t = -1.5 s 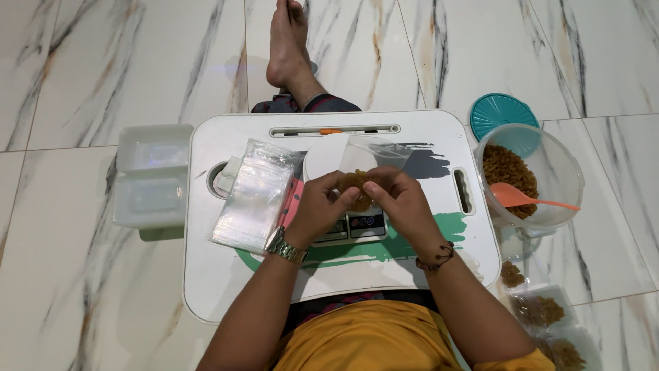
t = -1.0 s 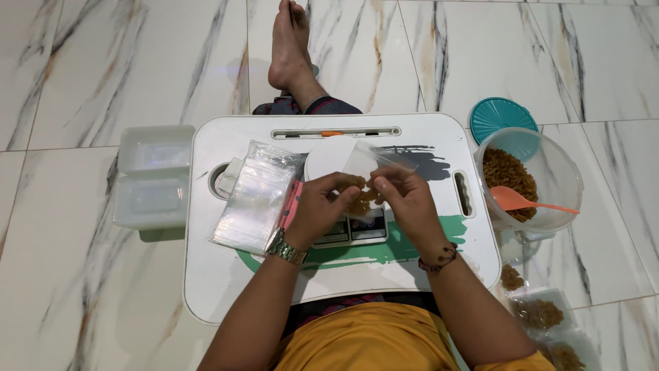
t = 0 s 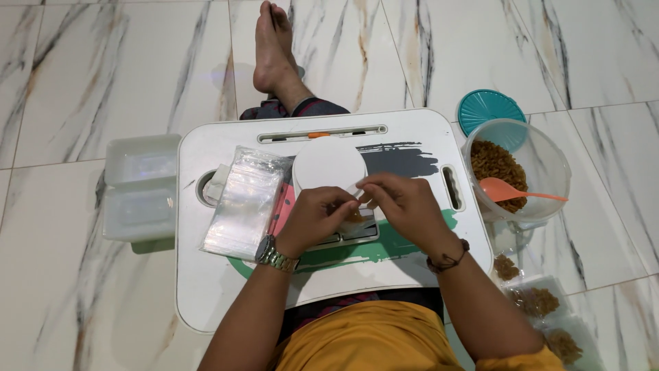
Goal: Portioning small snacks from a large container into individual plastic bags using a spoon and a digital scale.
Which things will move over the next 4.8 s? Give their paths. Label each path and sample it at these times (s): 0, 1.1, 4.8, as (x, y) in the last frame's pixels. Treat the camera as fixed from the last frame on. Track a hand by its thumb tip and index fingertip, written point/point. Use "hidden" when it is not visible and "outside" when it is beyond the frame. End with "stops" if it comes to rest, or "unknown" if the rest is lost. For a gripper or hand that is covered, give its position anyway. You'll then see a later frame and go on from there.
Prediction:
filled clear snack bag: (356, 206) (428, 234) (494, 245)
left hand: (355, 206)/(355, 206) (371, 222)/(384, 195) unknown
right hand: (369, 189)/(359, 183) (510, 227)/(510, 211) (511, 224)/(530, 216)

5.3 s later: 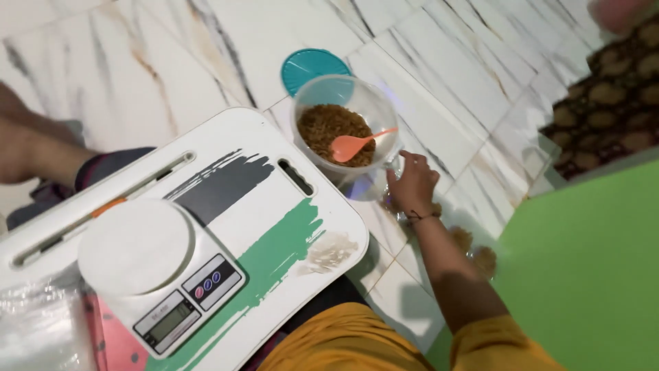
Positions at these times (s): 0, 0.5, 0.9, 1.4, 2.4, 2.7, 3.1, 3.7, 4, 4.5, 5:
stack of empty clear plastic bags: (39, 330) (39, 330) (39, 330) (76, 351) outside outside outside stops
single clear plastic bag: hidden hidden hidden (91, 317) (110, 272) (110, 277) (51, 339) (48, 342) (53, 345) (50, 351) (45, 348)
right hand: (389, 172)/(401, 155) (266, 155)/(262, 130) (97, 303)/(76, 287) (128, 295)/(116, 295) (137, 255)/(132, 266) (140, 247)/(125, 238) (121, 324)/(96, 315) (122, 336)/(86, 336) (108, 363)/(77, 340) (111, 354)/(75, 339) (112, 341)/(72, 338)

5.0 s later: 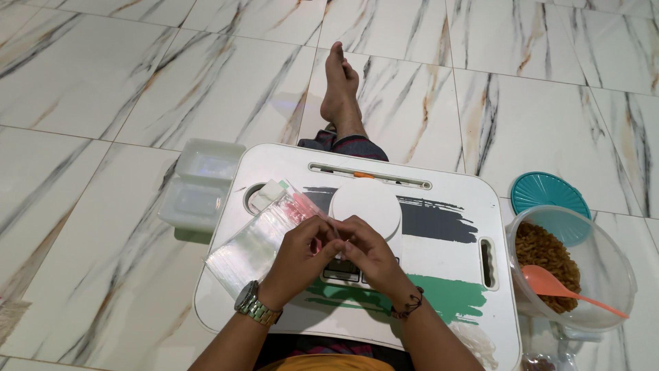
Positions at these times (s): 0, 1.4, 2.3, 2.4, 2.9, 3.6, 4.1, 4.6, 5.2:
single clear plastic bag: (324, 214) (326, 210) (333, 212) (333, 212) (345, 229) (350, 237) (340, 233) (342, 231) (307, 226)
left hand: (345, 239)/(332, 246) (339, 239)/(339, 248) (332, 233)/(326, 245) (331, 231)/(325, 245) (349, 264)/(347, 208) (348, 247)/(352, 214) (321, 235)/(324, 209) (335, 245)/(336, 206) (323, 241)/(310, 200)
right hand: (346, 242)/(330, 221) (346, 241)/(344, 251) (345, 232)/(349, 242) (343, 233)/(348, 237) (354, 237)/(341, 241) (343, 252)/(344, 231) (347, 253)/(349, 224) (346, 251)/(347, 226) (486, 221)/(489, 211)

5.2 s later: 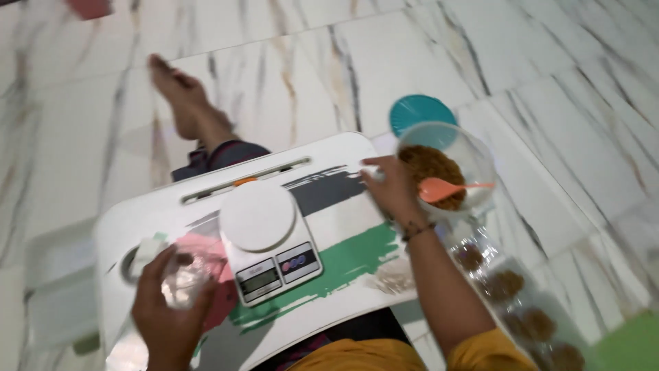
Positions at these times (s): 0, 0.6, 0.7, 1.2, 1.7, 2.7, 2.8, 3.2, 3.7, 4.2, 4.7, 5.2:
single clear plastic bag: (185, 278) (183, 260) (181, 260) (171, 259) (199, 239) (235, 252) (236, 253) (235, 256) (235, 260) (225, 256) (232, 247) (232, 247)
orange plastic spoon: (445, 189) (417, 190) (416, 186) (422, 173) (420, 154) (225, 197) (220, 203) (217, 209) (267, 161) (437, 166) (421, 171) (423, 166)
left hand: (214, 282)/(174, 249) (172, 267)/(177, 229) (175, 265)/(181, 226) (122, 272)/(193, 213) (149, 237)/(218, 198) (198, 233)/(253, 216) (201, 232)/(252, 221) (200, 230)/(252, 219) (185, 231)/(245, 201) (172, 236)/(238, 201) (181, 230)/(243, 196) (181, 229)/(243, 196)
right hand: (363, 176)/(363, 166) (427, 200)/(433, 200) (427, 197)/(431, 198) (440, 183)/(437, 191) (442, 160)/(443, 173) (279, 184)/(270, 178) (273, 185)/(265, 179) (265, 191)/(256, 181) (314, 162)/(304, 149) (448, 178)/(452, 167) (442, 180)/(437, 178) (443, 177)/(440, 175)

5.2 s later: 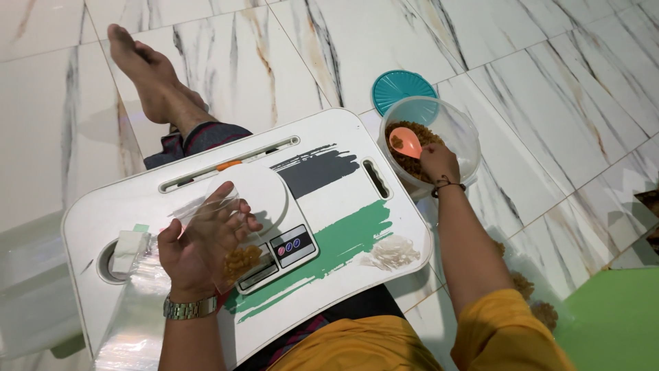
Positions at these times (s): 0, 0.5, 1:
orange plastic spoon: (408, 144) (378, 115) (224, 173)
left hand: (170, 222)/(232, 183) (180, 223)/(232, 189) (181, 225)/(236, 200)
right hand: (427, 154)/(423, 152) (410, 131)/(399, 122) (269, 170)/(249, 162)

